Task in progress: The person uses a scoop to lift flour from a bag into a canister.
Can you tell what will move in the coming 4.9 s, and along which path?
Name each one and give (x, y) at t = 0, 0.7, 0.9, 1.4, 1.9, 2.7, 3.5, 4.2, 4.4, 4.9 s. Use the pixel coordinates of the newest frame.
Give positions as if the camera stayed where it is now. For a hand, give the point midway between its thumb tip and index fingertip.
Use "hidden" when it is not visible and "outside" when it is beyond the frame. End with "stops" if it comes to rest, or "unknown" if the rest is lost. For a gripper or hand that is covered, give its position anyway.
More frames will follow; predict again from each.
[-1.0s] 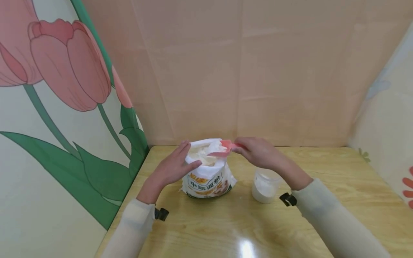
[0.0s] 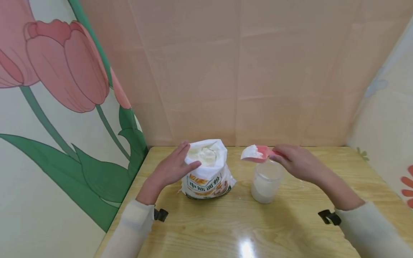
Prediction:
pink plastic scoop: (258, 154) (278, 161) (281, 164) (284, 166) (280, 167) (276, 156) (221, 140) (211, 148) (208, 149) (205, 151)
right hand: (279, 160) (298, 167) (302, 169) (304, 171) (299, 166) (290, 154) (238, 137) (225, 145) (222, 147) (217, 149)

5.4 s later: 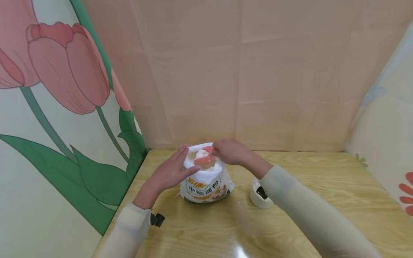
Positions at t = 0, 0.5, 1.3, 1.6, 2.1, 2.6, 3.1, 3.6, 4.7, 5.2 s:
pink plastic scoop: (206, 156) (210, 154) (215, 154) (222, 153) (237, 154) (254, 157) (272, 163) (283, 174) (278, 171) (267, 156)
right hand: (221, 155) (226, 156) (232, 157) (241, 158) (257, 160) (274, 164) (291, 171) (303, 180) (295, 172) (284, 156)

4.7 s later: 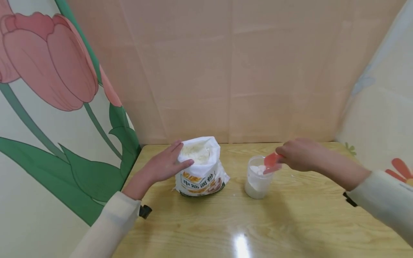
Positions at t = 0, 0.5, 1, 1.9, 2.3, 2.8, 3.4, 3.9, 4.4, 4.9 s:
pink plastic scoop: (273, 162) (262, 148) (231, 133) (211, 147) (208, 155) (204, 157) (205, 154) (203, 150) stops
right hand: (290, 162) (279, 147) (250, 132) (220, 140) (214, 146) (213, 148) (217, 148) (217, 148) (219, 149) (223, 149)

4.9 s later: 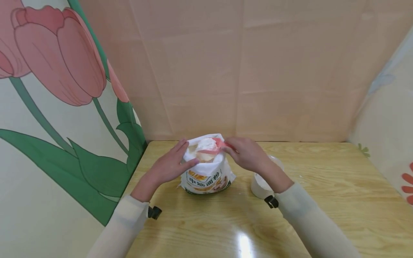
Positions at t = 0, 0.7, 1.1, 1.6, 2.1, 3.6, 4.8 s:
pink plastic scoop: (212, 148) (232, 146) (247, 149) (264, 155) (278, 161) (276, 155) (215, 145)
right hand: (230, 149) (251, 151) (269, 157) (287, 164) (298, 167) (290, 151) (229, 141)

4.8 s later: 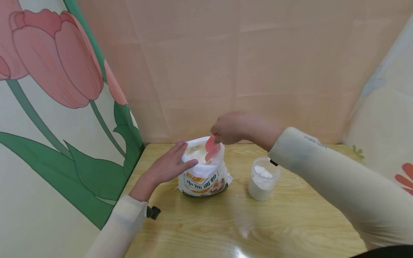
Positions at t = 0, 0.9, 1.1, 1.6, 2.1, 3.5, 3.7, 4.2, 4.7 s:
pink plastic scoop: (212, 146) (205, 160) (205, 161) (202, 160) (202, 158) (208, 148) (212, 148) (236, 143) (263, 156)
right hand: (227, 142) (213, 159) (212, 162) (214, 162) (217, 161) (225, 150) (229, 148) (254, 148) (281, 161)

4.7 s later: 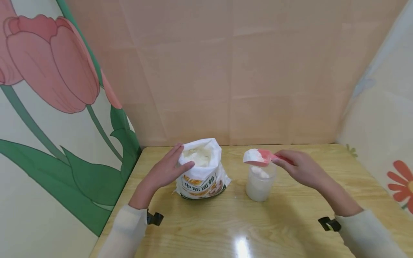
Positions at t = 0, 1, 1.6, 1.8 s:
pink plastic scoop: (261, 158) (274, 165) (272, 161) (273, 162)
right hand: (279, 162) (292, 166) (287, 158) (287, 158)

